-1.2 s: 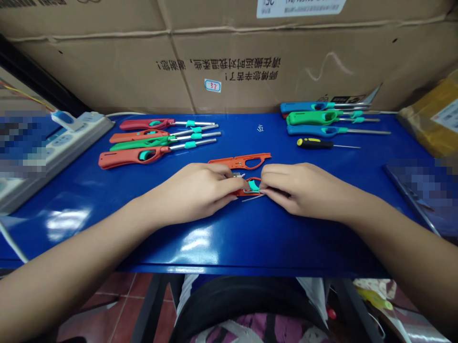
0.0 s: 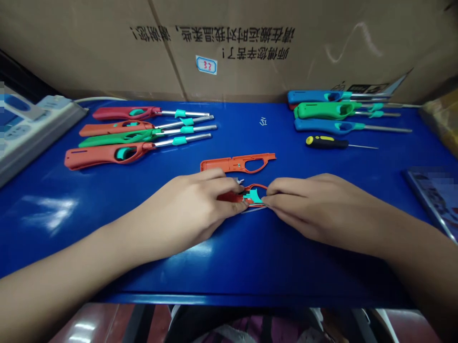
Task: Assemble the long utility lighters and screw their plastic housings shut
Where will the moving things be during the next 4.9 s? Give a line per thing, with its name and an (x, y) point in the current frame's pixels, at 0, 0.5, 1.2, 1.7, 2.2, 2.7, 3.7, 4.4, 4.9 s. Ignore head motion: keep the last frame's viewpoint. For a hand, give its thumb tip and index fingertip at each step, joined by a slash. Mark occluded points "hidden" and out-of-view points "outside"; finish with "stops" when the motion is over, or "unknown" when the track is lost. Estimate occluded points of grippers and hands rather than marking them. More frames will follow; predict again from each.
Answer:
clear gas cartridge with valve: (237, 181) (233, 180) (233, 182) (232, 181) (235, 181) (231, 181) (224, 182) (235, 184) (235, 192)
left hand: (239, 213)/(249, 209) (241, 214)/(248, 208) (241, 213)/(256, 206) (241, 214)/(257, 204) (243, 212)/(253, 206) (243, 204)/(249, 194) (227, 186)/(223, 181) (241, 191)/(235, 193) (243, 204)/(236, 198)
right hand: (277, 206)/(269, 212) (274, 200)/(272, 208) (277, 200)/(274, 208) (278, 200)/(267, 205) (271, 199)/(269, 204) (272, 203)/(260, 205) (266, 210)/(258, 205) (271, 217)/(267, 219) (267, 202)/(267, 205)

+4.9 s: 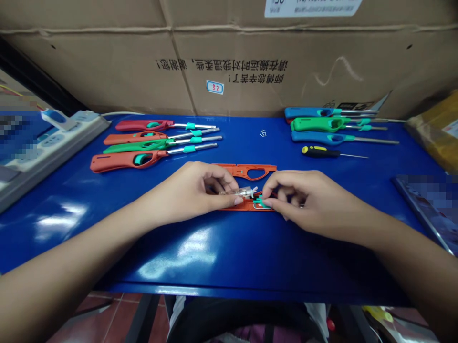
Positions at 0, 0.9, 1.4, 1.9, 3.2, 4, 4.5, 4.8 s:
left hand: (245, 202)/(239, 199) (245, 203)/(243, 199) (245, 204)/(242, 200) (245, 200)/(243, 195) (247, 193)/(243, 191) (248, 193)/(246, 187) (243, 197)/(243, 194) (236, 203)/(240, 200)
right hand: (267, 202)/(267, 204) (263, 200)/(264, 203) (264, 199)/(264, 203) (263, 197)/(263, 200) (260, 190)/(261, 194) (258, 188)/(260, 194) (266, 188)/(263, 190) (269, 193)/(262, 194)

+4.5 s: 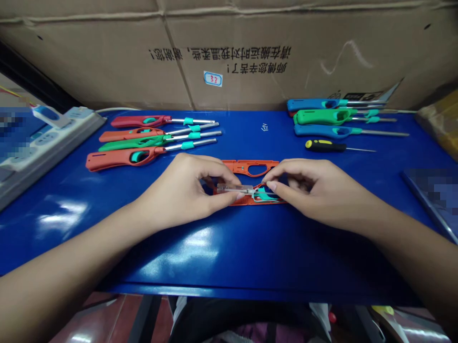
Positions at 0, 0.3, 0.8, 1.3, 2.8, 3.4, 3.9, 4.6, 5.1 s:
orange plastic housing cover: (243, 168) (243, 168) (243, 168) (243, 168) (243, 168) (243, 168) (241, 165) (253, 158) (250, 167)
left hand: (244, 195)/(244, 192) (236, 201)/(241, 198) (237, 197)/(241, 195) (237, 198)/(241, 197) (236, 198)/(246, 197) (236, 197)/(247, 196) (228, 171)/(237, 164) (236, 175)/(245, 152) (241, 184)/(241, 176)
right hand: (268, 185)/(265, 187) (272, 190)/(264, 191) (275, 194)/(264, 190) (276, 195)/(263, 190) (283, 186)/(288, 190) (276, 188)/(264, 184) (289, 172)/(262, 171) (280, 160)/(282, 160) (292, 196)/(295, 186)

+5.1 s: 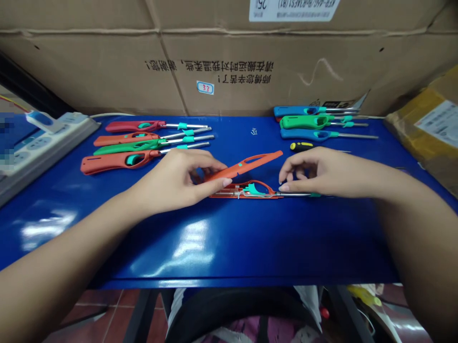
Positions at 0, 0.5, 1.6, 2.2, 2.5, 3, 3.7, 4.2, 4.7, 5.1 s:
orange plastic housing cover: (240, 167) (240, 172) (238, 169) (242, 176) (241, 176) (240, 189) (242, 187) stops
left hand: (231, 182)/(231, 175) (236, 185)/(233, 181) (233, 181)/(231, 178) (232, 188)/(232, 182) (230, 188)/(231, 179) (228, 205)/(233, 189) (225, 194)/(230, 185) (227, 196)/(230, 184) (231, 193)/(233, 181) (227, 192)/(231, 182)
right hand: (277, 191)/(280, 184) (278, 194)/(279, 199) (280, 188)/(275, 197) (274, 192)/(282, 195) (275, 192)/(282, 169) (278, 187)/(278, 186) (279, 193)/(282, 190) stops

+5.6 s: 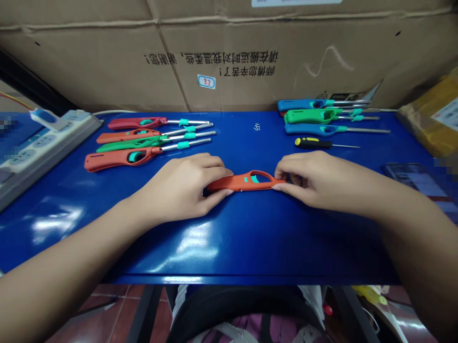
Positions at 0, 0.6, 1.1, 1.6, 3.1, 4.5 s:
orange lighter body with teal trigger and metal nozzle: (252, 189) (252, 189) (255, 181) (258, 175) (257, 167) (267, 179)
orange plastic housing cover: (244, 182) (244, 183) (247, 177) (249, 171) (246, 162) (257, 177)
black and yellow screwdriver: (321, 144) (321, 144) (321, 144) (321, 144) (321, 144) (301, 111)
left hand: (226, 190)/(231, 180) (229, 193)/(228, 183) (236, 186)/(227, 188) (237, 163)/(248, 165) (225, 154)/(232, 158) (238, 183)/(247, 171)
right hand: (275, 185)/(280, 186) (276, 188)/(284, 187) (276, 179)/(285, 182) (267, 181)/(254, 169) (275, 172)/(283, 178) (296, 126)/(297, 117)

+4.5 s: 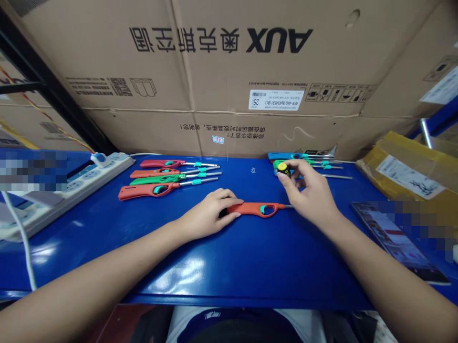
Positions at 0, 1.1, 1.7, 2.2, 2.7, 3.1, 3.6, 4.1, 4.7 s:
orange lighter body with teal trigger and metal nozzle: (261, 211) (268, 214) (273, 219) stops
orange plastic housing cover: (254, 209) (262, 214) (267, 218) stops
black and yellow screwdriver: (280, 167) (292, 171) (277, 181) (274, 183) (274, 183) (271, 187) (281, 180) (267, 188) (266, 192)
tiny silver screw: hidden (254, 191) (241, 206) (237, 208) (236, 207) (236, 210) (244, 211) (251, 223) (249, 222)
left hand: (239, 214)/(246, 204) (242, 221)/(247, 210) (245, 210)/(247, 209) (241, 212)/(241, 211) (240, 211)/(238, 211) (239, 212)/(237, 214) (250, 227)/(249, 207) (254, 236)/(256, 218) (255, 236)/(256, 219)
right hand: (278, 175)/(279, 169) (307, 161)/(300, 160) (295, 164)/(288, 169) (291, 166)/(285, 170) (292, 168)/(284, 170) (282, 178)/(280, 171) (288, 168)/(287, 158) (265, 180)/(263, 171) (263, 187)/(262, 173)

